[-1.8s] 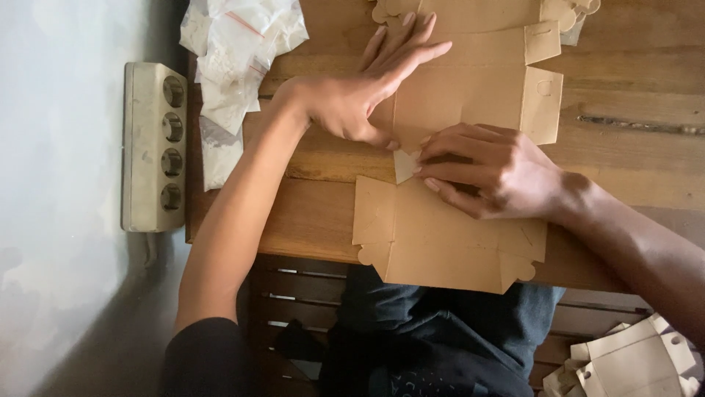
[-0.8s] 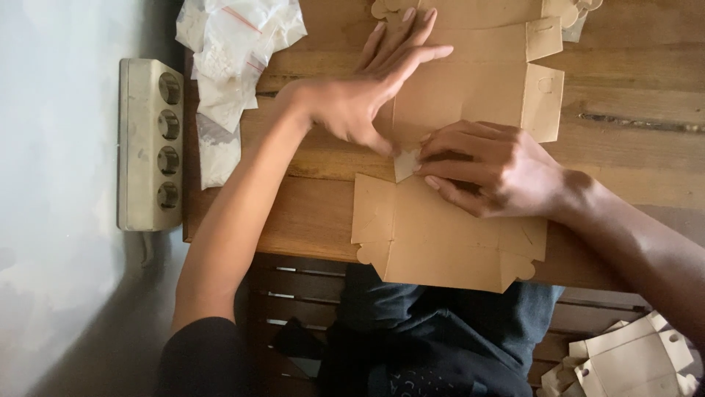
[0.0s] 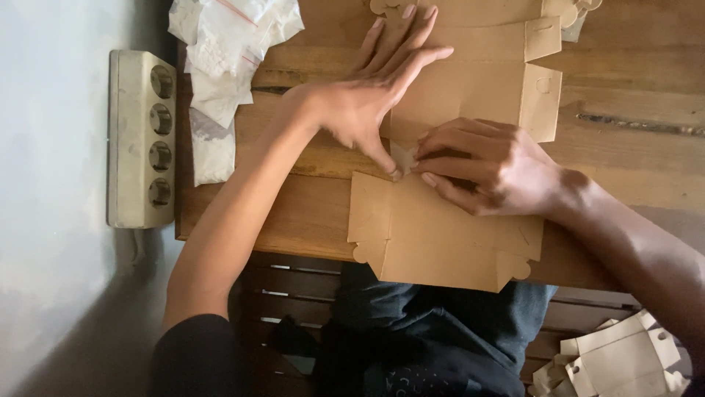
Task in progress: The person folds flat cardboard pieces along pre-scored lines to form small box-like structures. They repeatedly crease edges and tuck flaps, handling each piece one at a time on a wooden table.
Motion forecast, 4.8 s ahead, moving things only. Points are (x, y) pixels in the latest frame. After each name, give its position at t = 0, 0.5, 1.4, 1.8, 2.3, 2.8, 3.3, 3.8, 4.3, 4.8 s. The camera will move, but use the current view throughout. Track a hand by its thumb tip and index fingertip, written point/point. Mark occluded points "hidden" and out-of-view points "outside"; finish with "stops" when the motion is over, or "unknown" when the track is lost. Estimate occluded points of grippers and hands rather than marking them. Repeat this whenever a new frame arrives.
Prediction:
flat brown cardboard box blank: (454, 154) (455, 154) (455, 153) (475, 163) (492, 124) (477, 62) (477, 62) (476, 82) (471, 145) (471, 179)
left hand: (395, 181)/(452, 46) (392, 162)/(452, 52) (398, 172)/(460, 50) (397, 156)/(416, 159) (369, 23)/(374, 1) (410, 47)/outside (436, 72)/(444, 1) (482, 139)/(496, 89) (486, 185)/(505, 78) (489, 224)/(522, 82)
right hand: (423, 174)/(423, 172) (428, 171)/(422, 167) (549, 144)/(509, 117) (536, 157)/(526, 157) (688, 38)/(644, 27) (553, 70)/(566, 56) (517, 79)/(539, 55) (568, 51)/(587, 63) (612, 30)/(598, 46) (609, 44)/(585, 77)

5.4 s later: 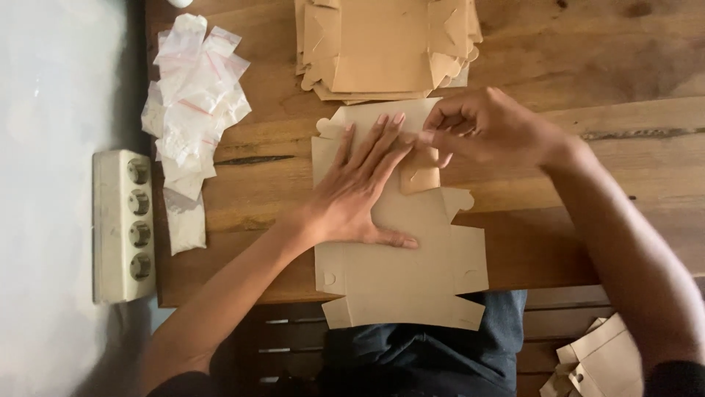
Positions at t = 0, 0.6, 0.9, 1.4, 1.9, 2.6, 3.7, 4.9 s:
flat brown cardboard box blank: (394, 215) (383, 215) (386, 217) (391, 218) (392, 212) (395, 230) stops
left hand: (415, 250)/(411, 135) (412, 229)/(419, 149) (411, 207)/(425, 155) (403, 194)/(420, 152) (409, 191)/(407, 134) (414, 197)/(408, 142) (418, 201)/(410, 150) (417, 200)/(411, 150)
right hand: (418, 142)/(426, 156) (433, 178)/(476, 133) (435, 183)/(492, 144) (430, 152)/(488, 107) (428, 133)/(498, 85) (436, 194)/(496, 145) (430, 165)/(500, 114) (431, 132)/(507, 76)

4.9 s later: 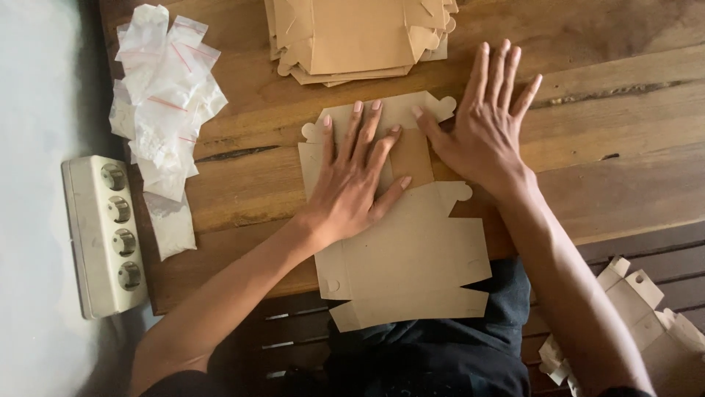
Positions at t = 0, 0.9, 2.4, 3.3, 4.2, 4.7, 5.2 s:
right hand: (417, 108)/(489, 44) (423, 168)/(491, 107) (426, 176)/(491, 117) (417, 133)/(497, 68) (416, 176)/(496, 109) (415, 124)/(492, 54) (426, 166)/(497, 100)

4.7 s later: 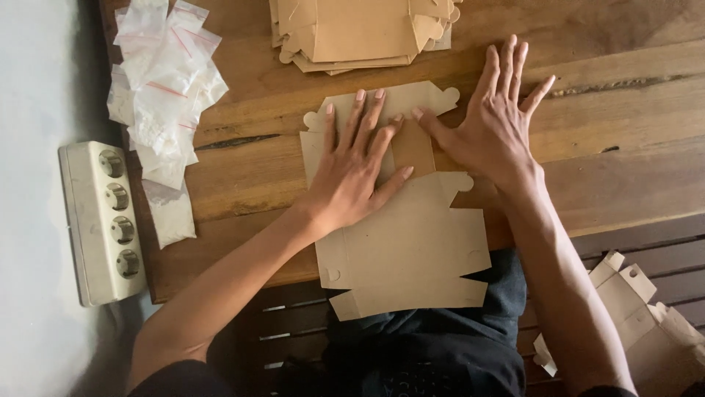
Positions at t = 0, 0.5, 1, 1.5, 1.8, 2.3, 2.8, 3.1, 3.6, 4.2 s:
left hand: (412, 169)/(398, 124) (411, 169)/(399, 120) (411, 169)/(399, 118) (381, 161)/(377, 122) (301, 148)/(273, 122) (316, 153)/(295, 151) (339, 156)/(312, 153) (339, 166)/(315, 156) (354, 178)/(272, 132) (346, 132)/(268, 111)
right hand: (418, 114)/(495, 45) (428, 157)/(500, 90) (420, 159)/(497, 96) (419, 114)/(494, 53) (420, 124)/(453, 58) (406, 176)/(404, 115) (408, 175)/(385, 111) (409, 172)/(368, 137) (366, 190)/(357, 139) (360, 193)/(357, 138)

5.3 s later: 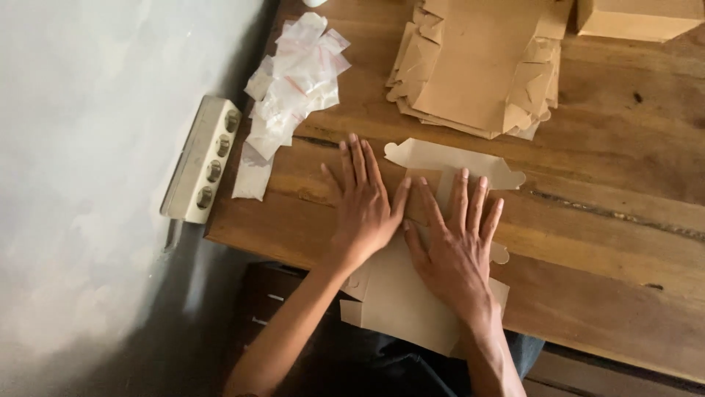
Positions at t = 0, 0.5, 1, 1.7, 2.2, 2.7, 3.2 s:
left hand: (410, 180)/(366, 142) (417, 169)/(369, 130) (412, 201)/(366, 154) (409, 188)/(368, 145) (413, 168)/(373, 128) (406, 208)/(369, 164) (406, 200)/(365, 159)

